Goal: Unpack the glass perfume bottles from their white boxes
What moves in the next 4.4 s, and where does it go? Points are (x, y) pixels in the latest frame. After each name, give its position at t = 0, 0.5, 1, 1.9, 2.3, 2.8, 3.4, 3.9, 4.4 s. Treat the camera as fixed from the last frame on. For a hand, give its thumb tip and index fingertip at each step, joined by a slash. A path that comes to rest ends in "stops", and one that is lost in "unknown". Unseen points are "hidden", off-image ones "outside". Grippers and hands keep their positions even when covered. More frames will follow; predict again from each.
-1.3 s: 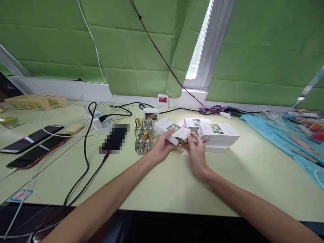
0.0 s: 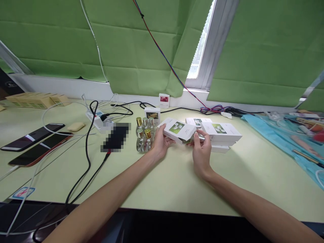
glass perfume bottle with silver cap: (195, 138) (192, 139) (191, 139) (189, 139) (189, 139) (187, 139) stops
left hand: (167, 124)/(169, 124) (169, 127)/(165, 127) stops
right hand: (196, 132)/(195, 131) (192, 132)/(193, 132) (191, 131)/(191, 132) (189, 132)/(188, 135) (191, 132)/(188, 136) (191, 135)/(187, 133) (189, 134)/(187, 133) stops

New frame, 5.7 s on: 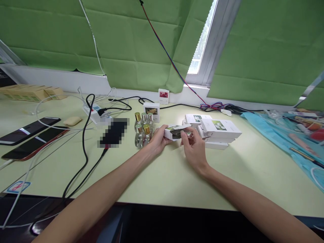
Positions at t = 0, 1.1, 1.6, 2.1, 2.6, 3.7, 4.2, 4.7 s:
right hand: (183, 132)/(183, 132) (186, 132)/(185, 128) (184, 133)/(184, 129) (183, 134)/(177, 131) (180, 135)/(176, 132) (183, 132)/(180, 129) (184, 131)/(180, 129) (189, 129)/(184, 131)

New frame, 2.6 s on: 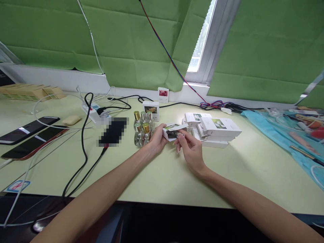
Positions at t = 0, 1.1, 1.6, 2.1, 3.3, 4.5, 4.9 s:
white perfume box with green picture: (175, 131) (175, 131) (175, 131) hidden (182, 130) stops
right hand: (179, 134)/(175, 131) (182, 130)/(180, 127) (183, 130)/(180, 128) (188, 127)/(184, 130) (199, 126)/(191, 127) (201, 125)/(191, 128) (202, 124)/(191, 128)

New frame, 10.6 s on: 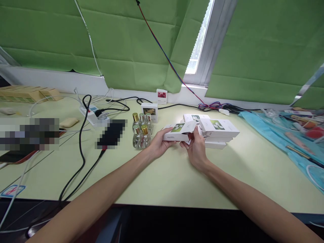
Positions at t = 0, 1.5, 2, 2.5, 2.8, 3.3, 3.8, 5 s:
right hand: (197, 123)/(189, 131) (196, 124)/(187, 134) (195, 125)/(188, 131) (195, 128)/(191, 132) (191, 129)/(190, 134) (189, 128)/(187, 135) stops

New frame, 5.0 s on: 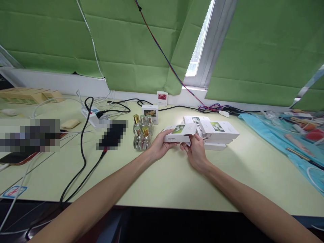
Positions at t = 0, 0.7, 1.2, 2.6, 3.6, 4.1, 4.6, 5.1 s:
left hand: (174, 130)/(174, 129) (174, 130)/(174, 129) (174, 130)/(175, 130) (172, 129)/(174, 128) (174, 129)/(176, 129) (181, 129)/(180, 136) (178, 130)/(179, 139) (176, 129)/(177, 135)
right hand: (187, 130)/(185, 134) (186, 129)/(186, 136) (186, 130)/(186, 135) (190, 128)/(190, 132) (181, 133)/(190, 128) (181, 135)/(194, 127) (177, 138)/(190, 128) (175, 140)/(185, 127)

